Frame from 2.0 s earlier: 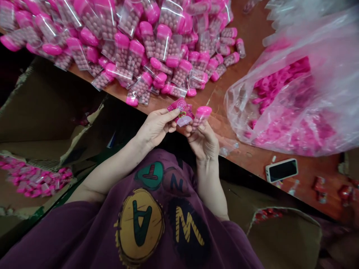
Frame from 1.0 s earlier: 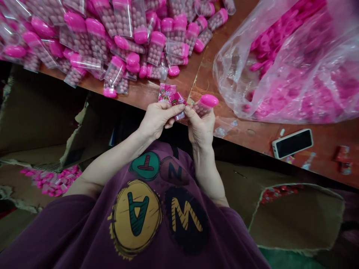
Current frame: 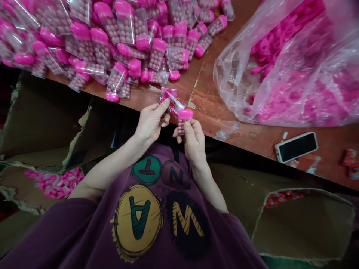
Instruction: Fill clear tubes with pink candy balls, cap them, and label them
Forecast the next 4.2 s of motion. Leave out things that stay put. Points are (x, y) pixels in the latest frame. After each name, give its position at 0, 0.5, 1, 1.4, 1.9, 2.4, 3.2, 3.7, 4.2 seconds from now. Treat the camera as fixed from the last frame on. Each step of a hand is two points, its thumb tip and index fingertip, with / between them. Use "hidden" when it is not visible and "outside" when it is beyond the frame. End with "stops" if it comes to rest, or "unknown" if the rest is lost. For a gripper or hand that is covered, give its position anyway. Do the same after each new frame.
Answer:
clear candy tube with pink cap: (184, 122) (179, 121) (179, 118) (178, 119) (172, 115) (168, 116) (154, 113) (151, 113) (34, 99)
pink printed label: (171, 102) (170, 103) (172, 103) (174, 106) (168, 101) (166, 103) (151, 107) (149, 109) (33, 98)
left hand: (174, 94)/(165, 112) (182, 101)/(173, 116) (183, 103)/(175, 121) (182, 108)/(175, 122) (176, 104)/(170, 120) (174, 105)/(171, 117) (158, 109)/(158, 119) (153, 108)/(152, 123) (38, 111)/(67, 101)
right hand: (186, 120)/(182, 124) (182, 120)/(178, 124) (177, 122)/(185, 111) (181, 116)/(181, 107) (174, 124)/(181, 107) (169, 126)/(176, 114) (153, 125)/(162, 116) (151, 118)/(157, 103) (164, 91)/(163, 90)

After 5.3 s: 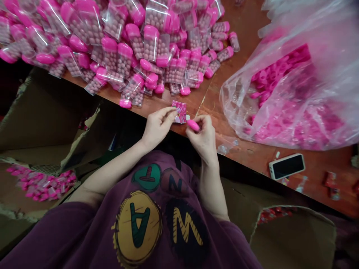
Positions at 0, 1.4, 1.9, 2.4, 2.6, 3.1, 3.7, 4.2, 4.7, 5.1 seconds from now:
clear candy tube with pink cap: (194, 126) (188, 138) (192, 137) (197, 132) (198, 130) (198, 131) (191, 131) (184, 132) (181, 131) (179, 130)
left hand: (176, 113)/(179, 111) (174, 110)/(172, 123) (166, 107)/(161, 124) (187, 118)/(175, 128) (187, 120)/(176, 129) (185, 116)/(178, 128) (177, 110)/(173, 124) (180, 110)/(175, 124) (186, 119)/(180, 129) (184, 120)/(176, 130)

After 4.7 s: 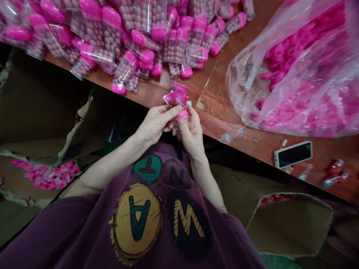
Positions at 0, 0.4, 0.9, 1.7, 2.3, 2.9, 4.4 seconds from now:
clear candy tube with pink cap: (181, 119) (179, 117) (176, 117) (176, 119) (176, 118) (174, 117) (172, 113)
pink printed label: (175, 99) (173, 101) (171, 101) (173, 103) (173, 103) (171, 102) (168, 103)
left hand: (187, 104)/(181, 116) (185, 105)/(177, 117) (182, 107)/(177, 119) (180, 110)/(176, 124) (178, 108)/(175, 122) (173, 102)/(169, 120) (175, 108)/(169, 120)
right hand: (179, 117)/(183, 102) (181, 122)/(188, 102) (177, 124)/(184, 106) (177, 122)/(179, 107) (178, 121)/(181, 108) (172, 124)/(181, 109) (174, 123)/(176, 107)

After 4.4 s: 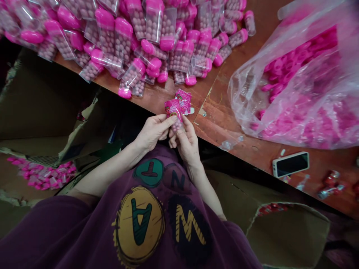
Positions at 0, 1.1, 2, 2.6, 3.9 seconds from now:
clear candy tube with pink cap: (176, 119) (101, 98) hidden hidden hidden
pink printed label: (173, 109) (95, 95) hidden hidden hidden
clear candy tube with pink cap: hidden hidden hidden (216, 105) (202, 110)
left hand: (180, 115)/(173, 125) (103, 97)/(115, 107) (179, 108)/(184, 105) (176, 103)/(171, 98) (187, 107)/(182, 114)
right hand: (177, 129)/(179, 114) (168, 126)/(168, 112) (211, 83)/(207, 76) (209, 107)/(213, 99) (186, 110)/(196, 103)

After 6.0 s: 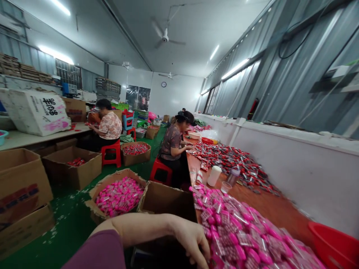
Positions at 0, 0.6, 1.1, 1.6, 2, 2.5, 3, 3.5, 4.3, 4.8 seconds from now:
left hand: outside/(202, 268) outside outside outside outside outside outside outside outside outside

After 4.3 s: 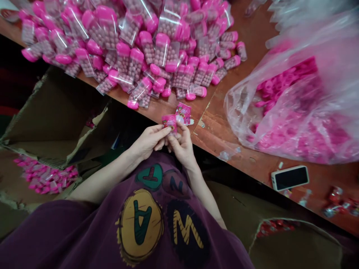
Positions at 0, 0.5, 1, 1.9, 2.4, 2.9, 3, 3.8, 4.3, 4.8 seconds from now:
clear candy tube with pink cap: (197, 90) (197, 90) (204, 91) (210, 122) (197, 128) (199, 130) (200, 130) (185, 134) (186, 131) (184, 130)
pink printed label: hidden (183, 113) (184, 113) (187, 120) (183, 116) (183, 120) (183, 120) (173, 113) stops
left hand: (177, 128)/(171, 136) (143, 117)/(145, 115) (176, 124)/(186, 118) (186, 125)/(183, 114) (188, 121)/(183, 125) (189, 120)/(182, 129) (187, 119)/(182, 129) (173, 108)/(171, 120) (170, 107)/(169, 117) (173, 110)/(171, 120)
right hand: (167, 137)/(173, 122) (201, 89)/(201, 88) (199, 85)/(200, 81) (194, 121)/(204, 118) (181, 127)/(189, 120) (185, 125)/(188, 120) (185, 125)/(190, 120) (187, 129)/(185, 128) (181, 134)/(189, 122) (176, 134)/(189, 126)

